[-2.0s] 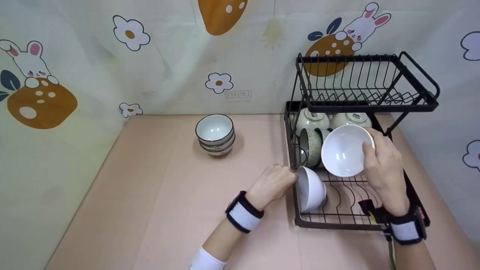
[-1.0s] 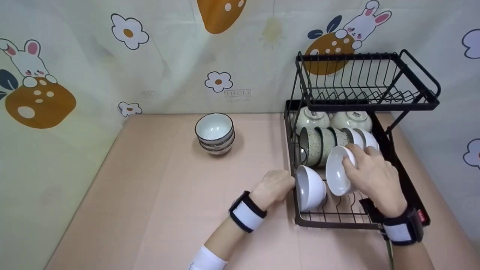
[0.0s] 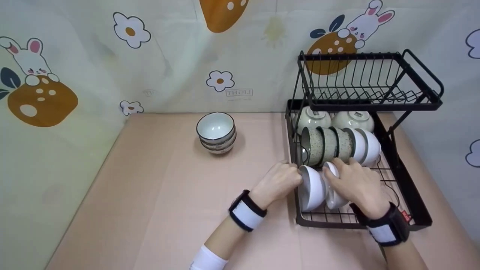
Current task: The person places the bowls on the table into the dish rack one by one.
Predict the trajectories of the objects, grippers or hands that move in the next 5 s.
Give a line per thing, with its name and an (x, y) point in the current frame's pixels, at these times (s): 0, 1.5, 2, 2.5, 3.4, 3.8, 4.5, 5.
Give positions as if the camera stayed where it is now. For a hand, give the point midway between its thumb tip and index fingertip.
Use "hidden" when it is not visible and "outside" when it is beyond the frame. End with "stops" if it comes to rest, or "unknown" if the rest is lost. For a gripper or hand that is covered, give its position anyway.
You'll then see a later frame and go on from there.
plain white bowl: (335, 186) (334, 184) (336, 188) (341, 193) (340, 193) (342, 193) (346, 190) (346, 190)
plain white bowl: (311, 188) (311, 188) (313, 190) (323, 190) stops
left hand: (291, 179) (293, 177) (315, 179) (321, 177) (319, 178) (265, 140) (223, 142) (219, 140)
right hand: (324, 166) (328, 163) (328, 166) (330, 168) (325, 169) (326, 167) (337, 152) (343, 148)

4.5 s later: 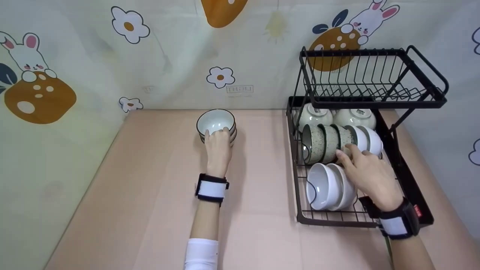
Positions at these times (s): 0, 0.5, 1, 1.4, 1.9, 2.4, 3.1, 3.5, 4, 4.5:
pale blue bowl with dark rim: (216, 123) (216, 123) (231, 109) (274, 120) (319, 142) (328, 150) (353, 149) (365, 155) (369, 167) (359, 184)
left hand: (223, 140) (219, 137) (232, 127) (270, 141) (304, 163) (313, 170) (305, 167) (294, 184) stops
right hand: (338, 150) (344, 146) (343, 143) (341, 144) (342, 142) (343, 137) (368, 132) (374, 136) (367, 146) (344, 162)

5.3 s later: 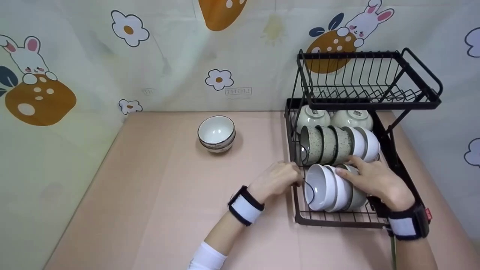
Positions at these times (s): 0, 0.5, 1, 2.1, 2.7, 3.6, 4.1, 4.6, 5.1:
dark-rimmed bowl with leaf pattern: (216, 131) (216, 131) (216, 131) (215, 126) (228, 116) (308, 143) (327, 150) (338, 152) (377, 149)
left hand: (294, 187) (288, 168) (243, 139) (220, 142) (228, 138) (293, 163) (310, 171) (320, 173) (295, 181)
right hand: (337, 166) (343, 155) (341, 154) (343, 154) (345, 151) (341, 142) (340, 139) (353, 137) (397, 133)

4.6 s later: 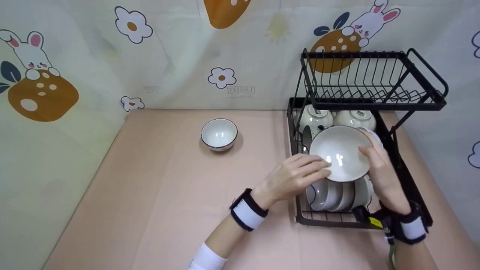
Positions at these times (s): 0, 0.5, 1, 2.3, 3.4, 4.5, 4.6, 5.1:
dark-rimmed bowl with leaf pattern: (341, 153) (380, 151) (388, 163) (372, 188) (377, 195) stops
left hand: (322, 174) (296, 181) (293, 188) (297, 191) (289, 170) (225, 148) stops
right hand: (356, 137) (401, 134) (396, 145) (352, 165) stops

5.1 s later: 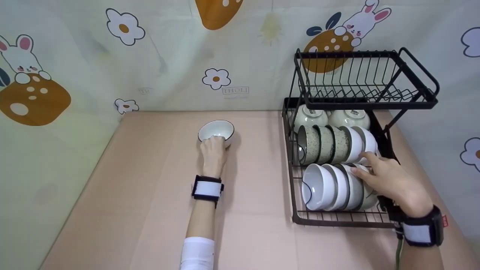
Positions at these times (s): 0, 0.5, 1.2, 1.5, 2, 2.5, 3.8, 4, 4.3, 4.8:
cream bowl with dark rim: (216, 133) (248, 122) (319, 151) (327, 156) (329, 159) (360, 151) (384, 174) (383, 180) (383, 186) (384, 191)
left hand: (220, 147) (245, 145) (303, 172) (312, 178) (320, 183) (300, 168) (287, 190) stops
right hand: (349, 164) (349, 152) (342, 148) (344, 145) (341, 141) (378, 131) (379, 152) (372, 157) (366, 161) (363, 165)

